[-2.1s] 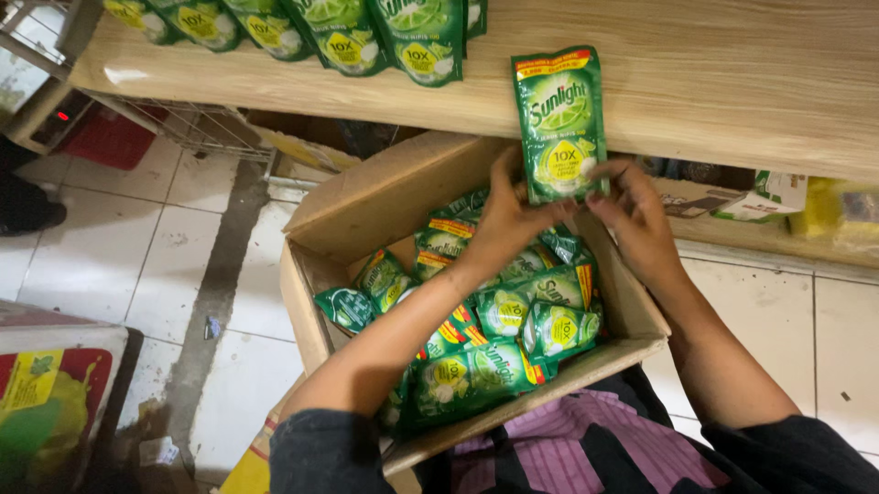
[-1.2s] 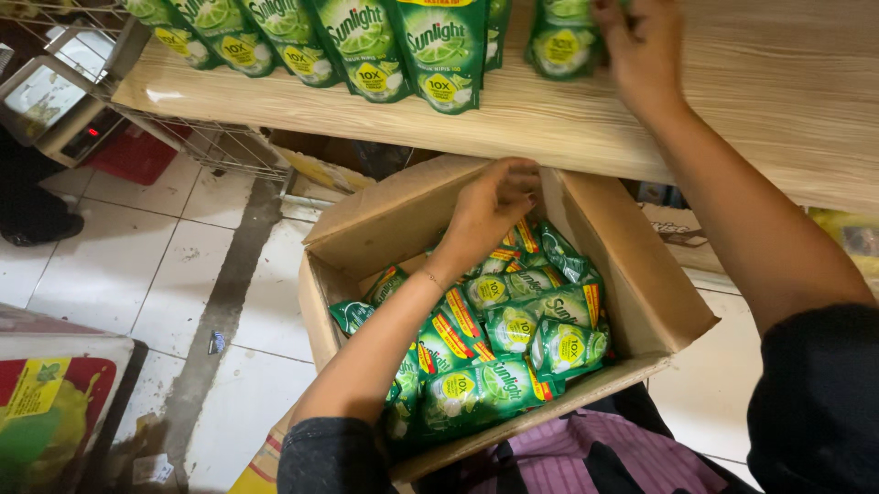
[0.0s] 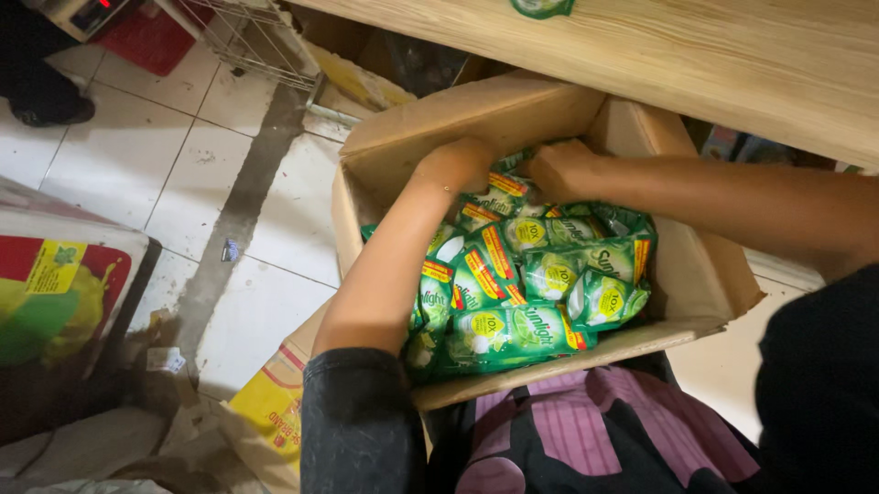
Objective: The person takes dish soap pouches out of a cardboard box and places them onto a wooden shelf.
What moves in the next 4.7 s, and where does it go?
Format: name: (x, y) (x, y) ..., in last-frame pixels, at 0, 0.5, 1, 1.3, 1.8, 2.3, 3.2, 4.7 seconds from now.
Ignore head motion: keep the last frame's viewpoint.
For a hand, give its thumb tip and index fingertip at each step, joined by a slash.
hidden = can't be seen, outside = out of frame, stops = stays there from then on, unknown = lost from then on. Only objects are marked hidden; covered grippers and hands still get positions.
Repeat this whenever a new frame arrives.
green Sunlight dish soap pouch: (514, 170) (528, 170) (707, 83) (689, 86) (709, 73) (702, 86) (708, 91) outside
left hand: (476, 186)/(481, 169) (506, 181)/(521, 129) (643, 170)/(653, 141) (633, 153)/(626, 118) (657, 153)/(657, 124) (673, 172)/(668, 122) (666, 174)/(675, 143) (587, 159)/(598, 126)
right hand: (534, 207)/(524, 181) (548, 159)/(549, 146) outside (689, 179)/(739, 90) (702, 157)/(719, 142) (710, 170)/(729, 164) (710, 173)/(705, 165) outside

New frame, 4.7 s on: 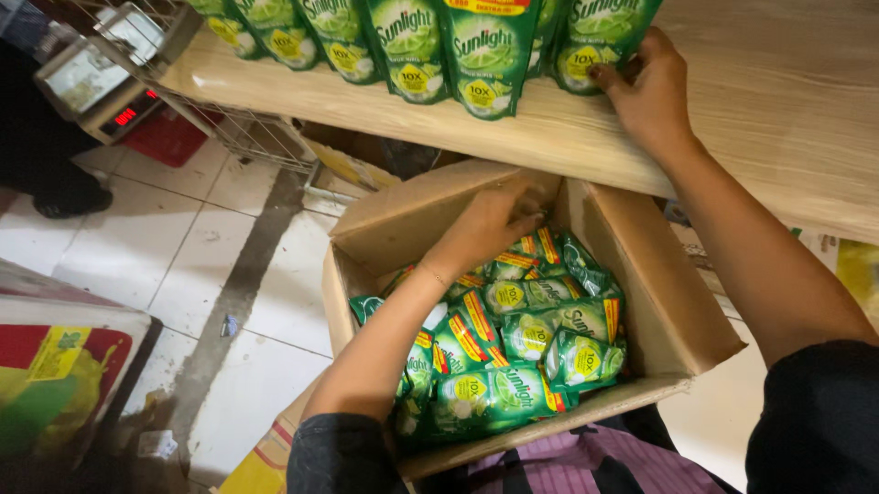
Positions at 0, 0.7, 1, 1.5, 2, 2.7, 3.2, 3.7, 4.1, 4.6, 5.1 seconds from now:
green Sunlight dish soap pouch: (602, 34) (597, 53) (595, 62) (591, 77) (591, 77) (591, 77) (591, 77) (591, 77) (591, 77) hidden hidden
green Sunlight dish soap pouch: hidden (501, 254) (497, 257) (491, 249) (585, 195) (640, 187) (649, 184) (638, 186) (639, 206) (620, 73) (604, 55)
left hand: (535, 224)/(541, 195) (486, 297)/(482, 270) (477, 281)/(469, 257) (478, 273)/(475, 245) (569, 230)/(581, 210) (617, 249)/(601, 162) (593, 244)/(623, 201) (600, 253)/(576, 197) (613, 265)/(614, 219) (570, 178)/(572, 135) (582, 192)/(581, 132)
right hand: (594, 66)/(614, 42) (530, 275)/(540, 259) (521, 256)/(526, 245) (518, 258)/(517, 253) (637, 130)/(653, 107) (641, 251)/(634, 215) (651, 239)/(657, 219) (650, 245)/(636, 223) (654, 231)/(645, 215) (641, 67)/(647, 85) (589, 103)/(610, 79)

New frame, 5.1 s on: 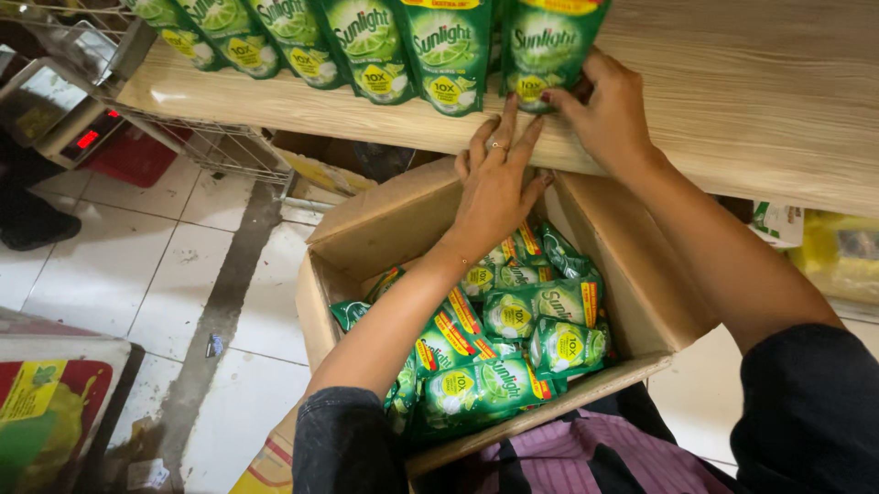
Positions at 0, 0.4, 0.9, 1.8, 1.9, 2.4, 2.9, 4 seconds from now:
green Sunlight dish soap pouch: (549, 47) (535, 58) stops
green Sunlight dish soap pouch: (540, 307) (540, 307) (528, 305) (561, 230) (569, 231) (552, 236) (570, 219) (566, 224)
left hand: (546, 184)/(541, 125) (495, 179)/(501, 153) (503, 192)/(498, 163) (542, 232)/(532, 196) (552, 236)/(541, 209) (547, 231)/(530, 219) (574, 245)/(571, 199) (562, 230)/(549, 165)
right hand: (547, 95)/(566, 70) (543, 184)/(535, 166) (503, 309)/(500, 292) (604, 198)/(611, 190) (609, 207)/(615, 201) (592, 225)/(602, 212) (628, 183)/(643, 143) (575, 225)/(584, 212)

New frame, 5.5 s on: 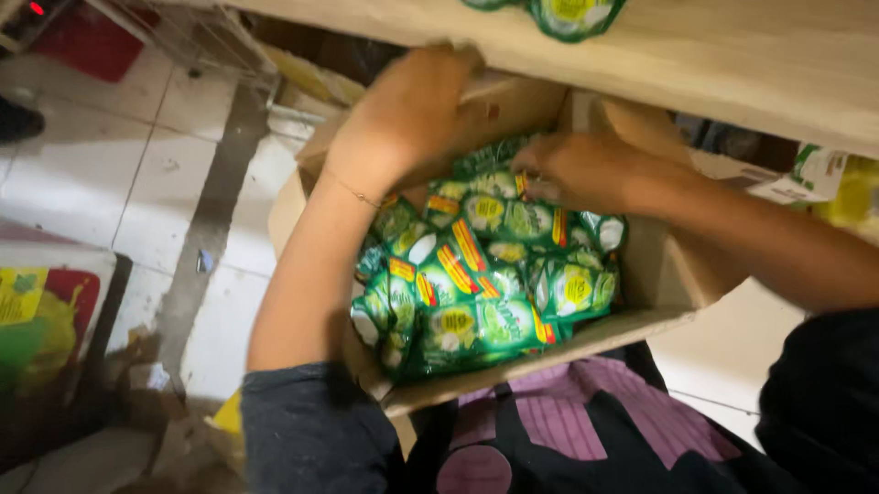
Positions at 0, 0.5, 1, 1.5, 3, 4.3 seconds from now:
green Sunlight dish soap pouch: (515, 218) (505, 213) (538, 177) (529, 224) (678, 157) hidden
left hand: (484, 112)/(477, 59) (501, 216)/(494, 190) (519, 184)/(530, 192) (541, 253)/(547, 245) (590, 243)/(602, 202) (509, 245)/(508, 215)
right hand: (536, 195)/(526, 170) (532, 222)/(530, 203) (584, 205)/(571, 148) (562, 241)/(562, 224) (693, 163)/(690, 146) unknown

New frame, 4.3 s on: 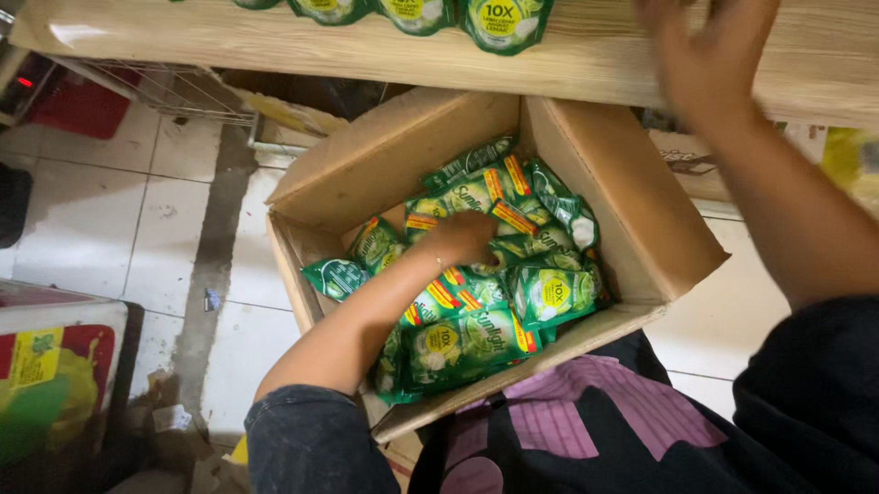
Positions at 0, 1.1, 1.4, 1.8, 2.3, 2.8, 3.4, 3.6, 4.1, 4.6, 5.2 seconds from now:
green Sunlight dish soap pouch: (519, 247) (484, 211) (489, 214) (500, 268) (547, 208) (563, 215) (567, 244) (638, 196) (602, 195) (635, 73) outside
left hand: (494, 267)/(489, 237) (485, 199)/(477, 209) (492, 198)/(471, 161) (511, 230)/(508, 204) (507, 209)/(511, 184) (499, 172)/(511, 176) (541, 207)/(529, 184) (537, 196)/(525, 180) (562, 171)/(546, 156) (539, 180)/(528, 176) (479, 226)/(488, 183)

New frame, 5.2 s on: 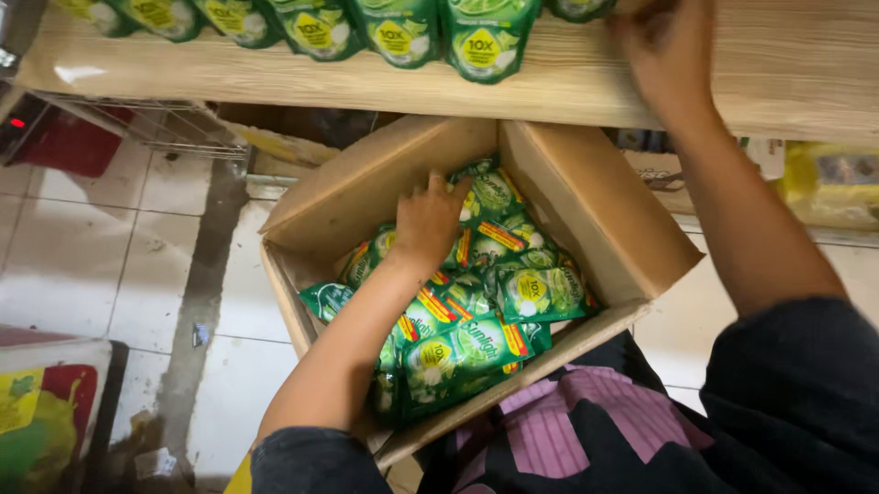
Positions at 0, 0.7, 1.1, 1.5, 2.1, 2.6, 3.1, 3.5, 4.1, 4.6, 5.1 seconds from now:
green Sunlight dish soap pouch: hidden (490, 194) (513, 184) (540, 105) (559, 119) (551, 124) (553, 149) (601, 194) (607, 107) outside (563, 40)
left hand: (457, 234)/(463, 193) (420, 203)/(420, 197) (460, 210)/(467, 221) (496, 176)/(496, 160) (546, 202)/(559, 149) (552, 199)/(513, 140) (558, 210)/(546, 173) (564, 256)/(581, 211) (549, 201)/(555, 187) (509, 218)/(514, 199) (457, 224)/(450, 197)
right hand: (610, 29)/(628, 11) (526, 219)/(552, 115) (559, 159)/(540, 147) (548, 178)/(585, 110) (579, 198)/(579, 174) (593, 203)/(593, 178) (588, 184)/(572, 171) (634, 193)/(600, 163) (637, 51)/(647, 43) (583, 56)/(603, 15) (614, 52)/(640, 25)

